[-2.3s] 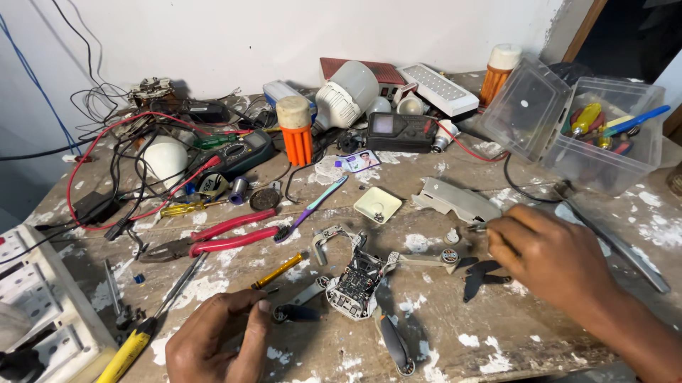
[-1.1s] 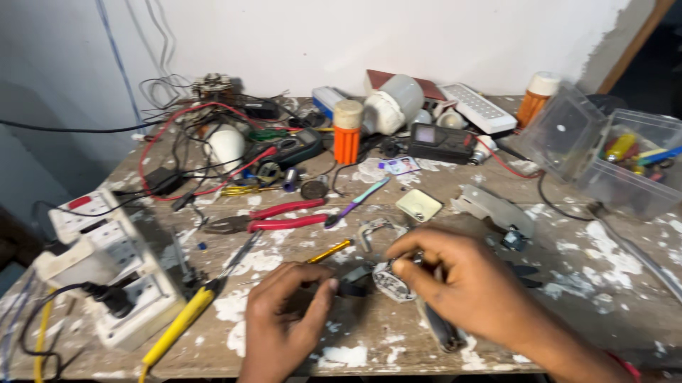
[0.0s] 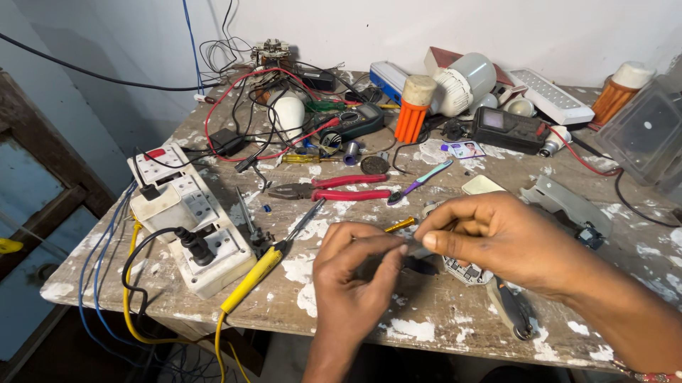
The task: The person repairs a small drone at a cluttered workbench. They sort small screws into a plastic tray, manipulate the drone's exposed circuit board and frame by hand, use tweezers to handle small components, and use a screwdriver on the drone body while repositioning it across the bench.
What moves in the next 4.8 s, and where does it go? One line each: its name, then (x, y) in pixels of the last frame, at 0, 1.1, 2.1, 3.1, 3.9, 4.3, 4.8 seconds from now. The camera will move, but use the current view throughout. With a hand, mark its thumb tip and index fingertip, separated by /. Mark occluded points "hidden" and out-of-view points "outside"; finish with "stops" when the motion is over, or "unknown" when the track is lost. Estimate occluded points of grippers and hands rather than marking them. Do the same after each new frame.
small grey drone with exposed circuit board: (471, 264) (471, 264) (471, 254) (469, 254) (471, 257) (468, 250) (465, 251)
left hand: (399, 250)/(399, 239) (433, 259)/(422, 233) (433, 276)/(423, 235) (440, 275)/(433, 244) (447, 283)/(437, 253) (443, 278)/(432, 256) (444, 282)/(430, 260)
right hand: (434, 245)/(422, 241) (493, 273)/(494, 255) (488, 288)/(491, 274) (486, 277)/(491, 269) (492, 304)/(485, 282) (486, 291)/(486, 274) (497, 299)/(490, 278)

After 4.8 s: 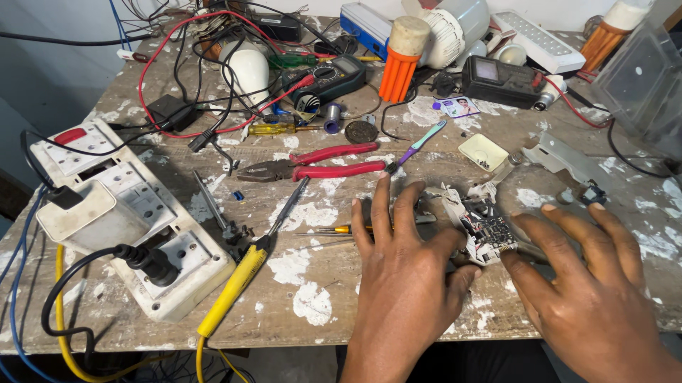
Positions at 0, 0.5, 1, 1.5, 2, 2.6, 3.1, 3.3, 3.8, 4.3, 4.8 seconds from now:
small grey drone with exposed circuit board: (485, 230) (483, 228) (483, 227) (481, 222) (486, 225) (497, 223) stops
left hand: (476, 277)/(456, 251) (471, 275)/(454, 249) (474, 274)/(458, 244) (480, 266)/(465, 237) (478, 268)/(473, 246) (481, 262)/(482, 250) (470, 264)/(467, 256) (471, 262)/(467, 255) (480, 260)/(477, 250) (482, 258)/(482, 248) (482, 267)/(478, 258)
right hand: (524, 282)/(516, 260) (517, 279)/(510, 260) (514, 277)/(514, 252) (499, 260)/(500, 239) (511, 268)/(515, 252) (491, 271)/(495, 254) (485, 268)/(498, 251) (485, 267)/(500, 249) (495, 262)/(508, 247) (491, 260)/(504, 244) (495, 269)/(504, 252)

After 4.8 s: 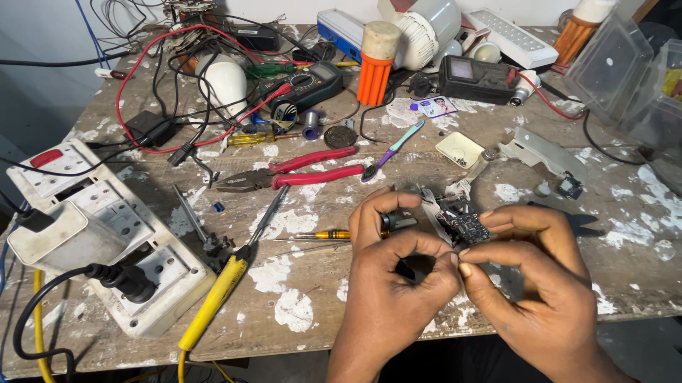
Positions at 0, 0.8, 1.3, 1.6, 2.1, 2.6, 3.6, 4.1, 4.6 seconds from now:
left hand: (450, 267)/(446, 257) (454, 267)/(453, 232) (453, 274)/(454, 241) (448, 276)/(445, 244) (451, 273)/(448, 244) (454, 275)/(452, 238) (453, 275)/(452, 245) (451, 265)/(449, 230) (228, 229)/(197, 199)
right hand: (464, 267)/(470, 250) (502, 271)/(498, 251) (499, 263)/(496, 244) (503, 272)/(491, 246) (519, 268)/(509, 242) (515, 274)/(498, 242) (519, 266)/(505, 240) (520, 257)/(509, 233) (380, 261)/(373, 242)

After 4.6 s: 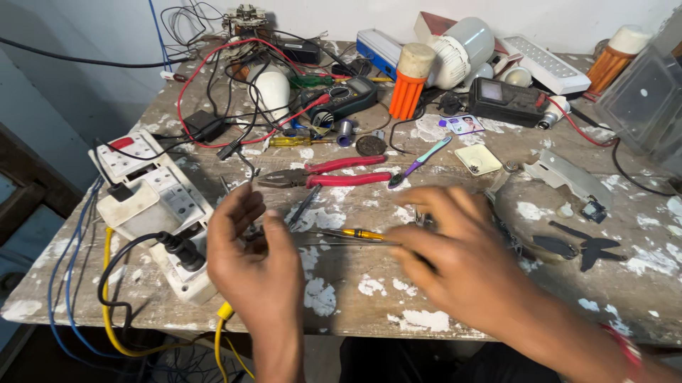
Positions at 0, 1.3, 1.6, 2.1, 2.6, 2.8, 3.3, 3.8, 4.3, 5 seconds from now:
metal tweezers: (360, 244) (339, 208) (356, 230) (413, 296) (412, 313) (413, 312) (408, 314) (421, 295) (434, 279) (412, 272)
left hand: (272, 216)/(248, 188) (310, 214)/(310, 206) (314, 214)/(315, 209) (257, 214)/(257, 210) (268, 217)/(267, 212) (262, 219)/(261, 213) (277, 221)/(274, 214) (342, 249)/(347, 251) (365, 260)/(370, 253) (370, 264)/(366, 256)
right hand: (400, 258)/(395, 241) (330, 220)/(340, 197) (341, 247)/(337, 227) (391, 308)/(390, 288) (408, 329)/(391, 312) (402, 327)/(393, 310) (395, 331)/(380, 307) (395, 293)/(393, 287) (406, 261)/(392, 255) (394, 276)/(385, 262)

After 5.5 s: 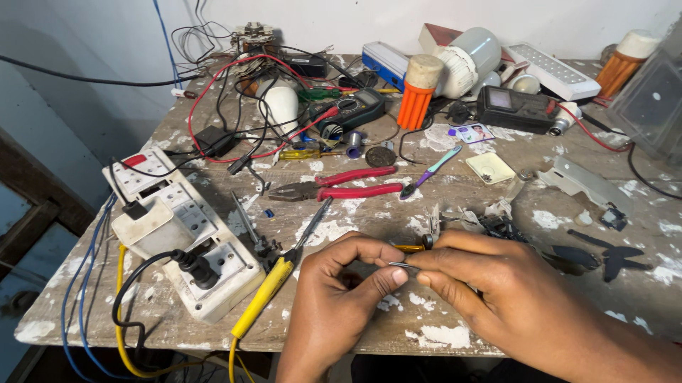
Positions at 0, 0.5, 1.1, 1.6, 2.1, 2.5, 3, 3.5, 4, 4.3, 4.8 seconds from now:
metal tweezers: (432, 273) (450, 231) (599, 230) (639, 275) (592, 262) (596, 262) (599, 256) (598, 241) (536, 234) (540, 234) (546, 241)
left hand: (404, 274)/(397, 262) (387, 242)/(379, 230) (448, 272)/(433, 247) (465, 280)/(455, 253) (459, 276)/(446, 248) (462, 278)/(449, 249) unknown
right hand: (429, 286)/(412, 268) (461, 244)/(459, 228) (574, 244)/(573, 219) (603, 280)/(603, 268) (566, 267)/(567, 255) (568, 268)/(565, 256) (570, 265)/(571, 254) (581, 253)/(575, 244) (530, 244)/(521, 239) (529, 248)/(521, 245) (538, 256)/(524, 243)

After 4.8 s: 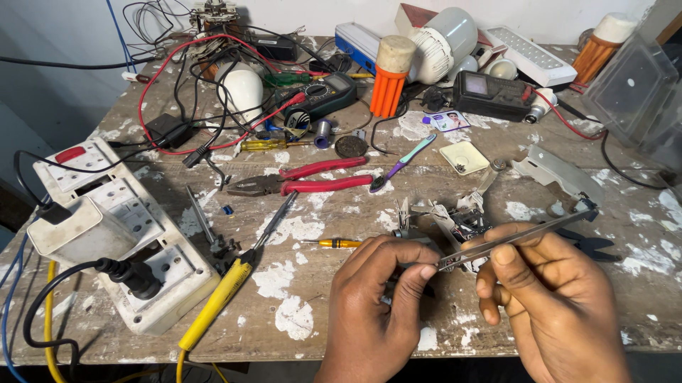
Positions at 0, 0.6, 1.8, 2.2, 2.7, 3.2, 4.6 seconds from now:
metal tweezers: (516, 237) (526, 247) (528, 247) (530, 248) (534, 248) (526, 247) (510, 247)
left hand: (428, 264)/(424, 264) (425, 263)/(418, 263) (435, 273)/(422, 271) (435, 270)/(425, 269) (438, 272)/(429, 272) (437, 273)/(430, 271) (443, 280)/(437, 269)
right hand: (507, 254)/(494, 239) (499, 257)/(494, 246) (511, 256)/(502, 243) (515, 256)/(505, 245) (518, 255)/(507, 245) (514, 257)/(502, 245) (514, 254)/(498, 250)

